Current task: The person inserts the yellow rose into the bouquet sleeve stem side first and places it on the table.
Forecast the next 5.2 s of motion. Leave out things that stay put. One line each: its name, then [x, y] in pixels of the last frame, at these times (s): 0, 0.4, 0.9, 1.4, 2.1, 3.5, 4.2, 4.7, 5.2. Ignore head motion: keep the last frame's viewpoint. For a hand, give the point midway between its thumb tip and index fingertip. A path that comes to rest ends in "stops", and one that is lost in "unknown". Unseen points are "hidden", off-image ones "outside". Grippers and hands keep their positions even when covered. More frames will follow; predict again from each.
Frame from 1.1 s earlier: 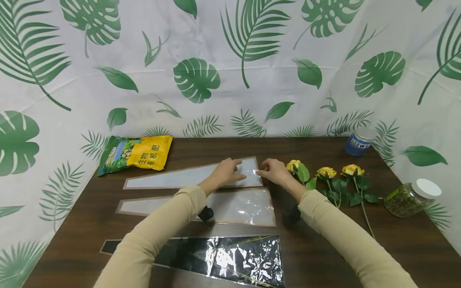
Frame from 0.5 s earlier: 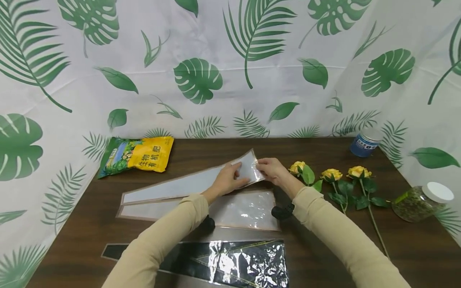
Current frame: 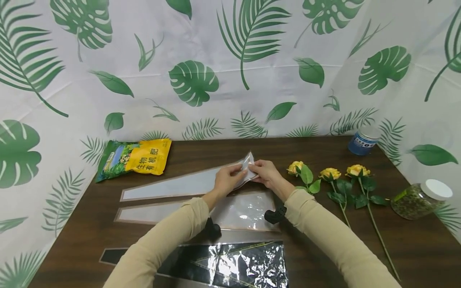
yellow rose: [310, 187] [310, 187] [310, 187] [310, 187] [318, 203] [312, 141] [270, 154] [273, 150] [265, 159]
right hand: [251, 166] [252, 166] [255, 169] [295, 163] [316, 199] [315, 140] [273, 149] [278, 148] [270, 153]

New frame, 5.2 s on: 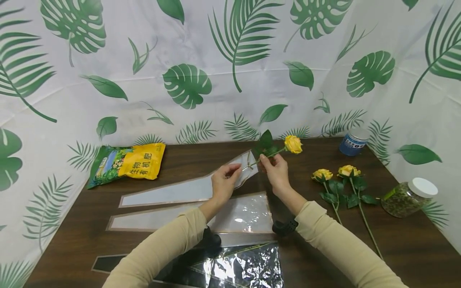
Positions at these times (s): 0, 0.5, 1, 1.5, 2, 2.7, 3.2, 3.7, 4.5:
yellow rose: [257, 162] [255, 164] [246, 165] [249, 166] [253, 163] [231, 170] [214, 176] [212, 178] [226, 173]
right hand: [264, 156] [271, 155] [266, 160] [271, 156] [286, 147] [265, 156] [256, 165] [251, 170] [253, 164]

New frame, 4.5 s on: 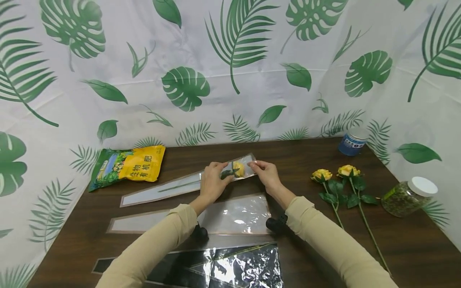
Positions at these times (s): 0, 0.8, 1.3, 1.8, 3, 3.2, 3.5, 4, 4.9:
pale pink bouquet sleeve: [212, 218] [212, 218] [197, 209] [190, 212] [195, 210] [199, 199] [197, 206] stops
yellow rose: [225, 174] [217, 174] [209, 175] stops
yellow rose: [334, 207] [334, 207] [334, 207] [334, 207] [334, 207] [334, 207] [334, 207] [334, 207] [320, 173]
left hand: [233, 169] [229, 181] [250, 207] [250, 203] [255, 192] [253, 189] stops
right hand: [252, 165] [270, 184] [270, 205] [268, 198] [265, 193] [265, 193] [272, 187] [347, 203] [322, 169]

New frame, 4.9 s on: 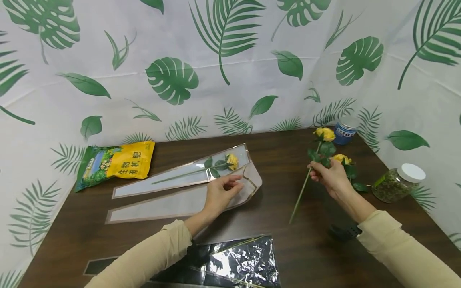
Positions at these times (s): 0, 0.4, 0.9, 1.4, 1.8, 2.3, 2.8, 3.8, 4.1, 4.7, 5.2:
yellow rose: [313, 164] [315, 142] [279, 160] [260, 169] [262, 169] [252, 175] [248, 178] [248, 182] [246, 183] [245, 188] [240, 197]
left hand: [245, 181] [246, 180] [248, 178] [252, 175] stops
right hand: [314, 160] [325, 134] [284, 154] [266, 164] [274, 159] [263, 167] [268, 160] [268, 167] [267, 168] [264, 173] [254, 188]

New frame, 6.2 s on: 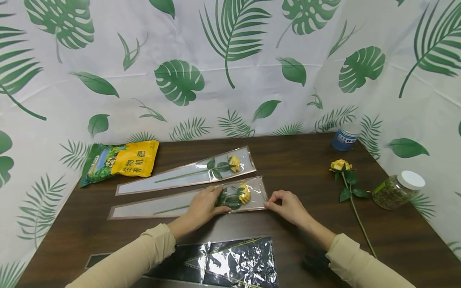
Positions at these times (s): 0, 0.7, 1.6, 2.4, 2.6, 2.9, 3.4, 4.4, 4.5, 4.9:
black bouquet sleeve: [193, 262] [191, 252] [180, 227] [190, 221] [190, 223] [192, 219] [191, 220] [192, 231] stops
yellow rose: [220, 200] [211, 196] stops
yellow rose: [352, 199] [352, 199] [352, 199] [352, 199] [352, 199] [352, 199] [352, 199] [355, 202] [355, 203] [338, 198]
left hand: [229, 198] [249, 257] [241, 211] [260, 213] [261, 211] [262, 211] [260, 210] stops
right hand: [270, 205] [275, 235] [268, 231] [266, 216] [268, 216] [268, 215] [272, 211] unknown

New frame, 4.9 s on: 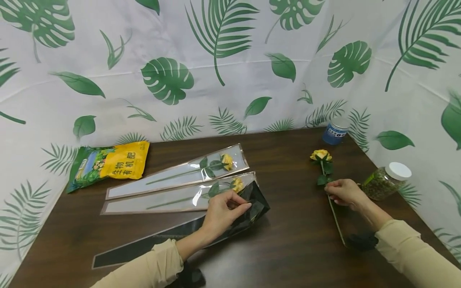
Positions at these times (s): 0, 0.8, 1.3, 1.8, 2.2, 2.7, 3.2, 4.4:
black bouquet sleeve: [184, 231] [184, 230] [186, 228] [191, 230] [191, 230] [193, 230] [188, 231] [192, 229]
yellow rose: [328, 193] [308, 152] [290, 170] [271, 180] [272, 180] [263, 193] [259, 195] [257, 199]
right hand: [327, 188] [315, 145] [292, 164] [275, 177] [279, 171] [271, 179] [265, 182] [272, 180]

